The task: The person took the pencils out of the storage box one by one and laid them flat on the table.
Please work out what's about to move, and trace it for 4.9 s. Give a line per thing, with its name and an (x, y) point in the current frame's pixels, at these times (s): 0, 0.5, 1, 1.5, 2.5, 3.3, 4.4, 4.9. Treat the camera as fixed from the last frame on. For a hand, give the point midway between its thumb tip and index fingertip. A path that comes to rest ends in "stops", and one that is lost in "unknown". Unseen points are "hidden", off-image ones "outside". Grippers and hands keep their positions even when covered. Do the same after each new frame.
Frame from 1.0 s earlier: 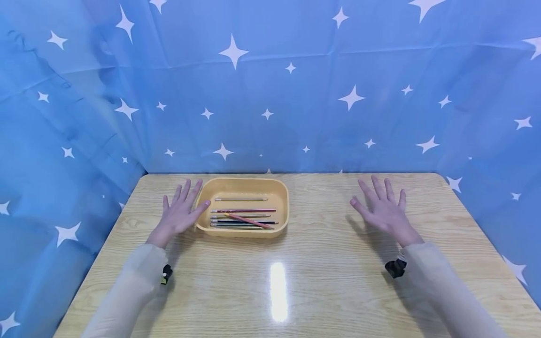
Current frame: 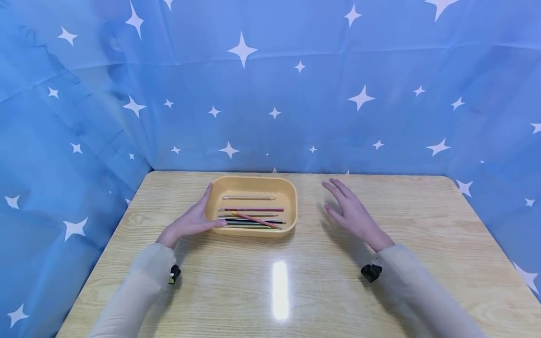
pink pencil with yellow end: (256, 220) (256, 220) (256, 220) (256, 220) (259, 219) (263, 206) (320, 205) (350, 211)
right hand: (332, 193) (304, 194) (280, 204) (266, 211) (262, 218) (260, 203) (319, 198) (351, 205)

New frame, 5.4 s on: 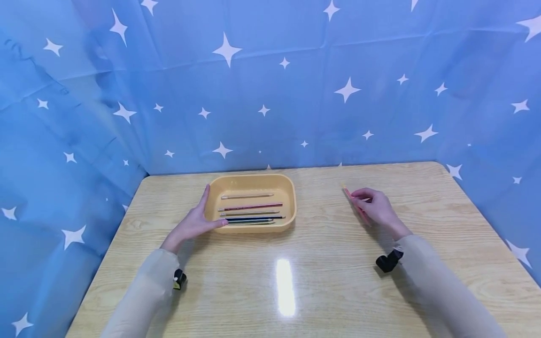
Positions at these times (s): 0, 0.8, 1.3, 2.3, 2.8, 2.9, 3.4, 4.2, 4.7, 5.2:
right hand: (360, 198) (369, 198) (370, 192) (331, 197) (308, 202) (303, 201) (280, 208) (261, 209) (256, 213) (256, 214)

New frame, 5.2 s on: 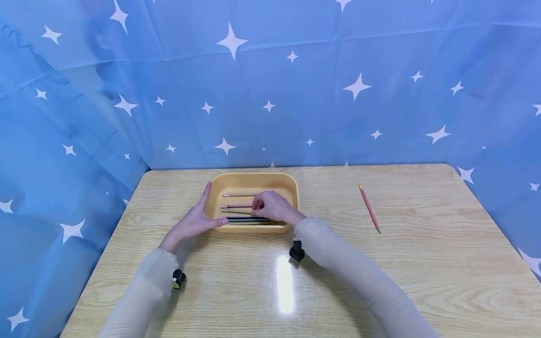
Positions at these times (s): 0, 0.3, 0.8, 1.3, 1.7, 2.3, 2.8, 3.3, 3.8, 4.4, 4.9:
yellow pencil: (251, 213) (252, 212) (254, 210) (253, 214) (253, 214) (252, 209) (251, 201) (262, 193) (290, 185) (326, 193) (358, 202)
right hand: (259, 214) (263, 212) (262, 210) (261, 212) (261, 216) (258, 210) (258, 204) (269, 196) (297, 187) (335, 194) (365, 201)

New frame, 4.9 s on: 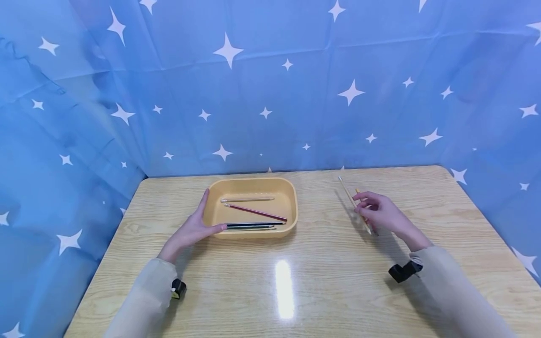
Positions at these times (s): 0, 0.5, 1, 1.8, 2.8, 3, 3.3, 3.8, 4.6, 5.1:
yellow pencil: (355, 205) (373, 210) stops
right hand: (361, 204) (381, 209) (383, 211) (379, 203) (322, 209) (310, 209) (295, 209) (274, 210) (260, 210) (260, 213)

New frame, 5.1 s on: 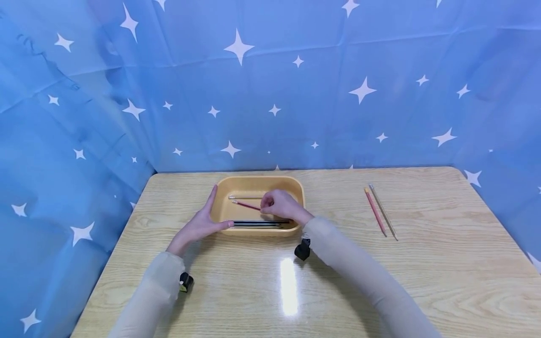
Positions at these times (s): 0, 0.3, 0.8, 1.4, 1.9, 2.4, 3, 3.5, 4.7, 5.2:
dark red striped pencil: (262, 209) (264, 210) (263, 211) (263, 206) (264, 195) (274, 193) (307, 193) (329, 198) (377, 206) (390, 208)
right hand: (268, 211) (271, 213) (269, 212) (265, 207) (268, 194) (279, 191) (311, 191) (332, 196) (380, 202) (394, 204)

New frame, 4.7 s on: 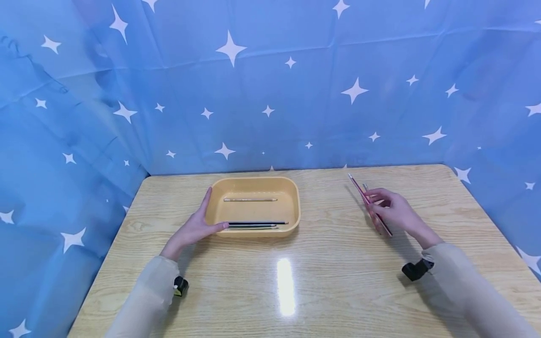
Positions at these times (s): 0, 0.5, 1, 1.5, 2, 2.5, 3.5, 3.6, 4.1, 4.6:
dark red striped pencil: (370, 205) (383, 206) stops
right hand: (374, 200) (387, 202) (388, 203) (388, 203) (379, 197) (349, 199) (299, 201) (293, 203) (272, 217) (263, 220)

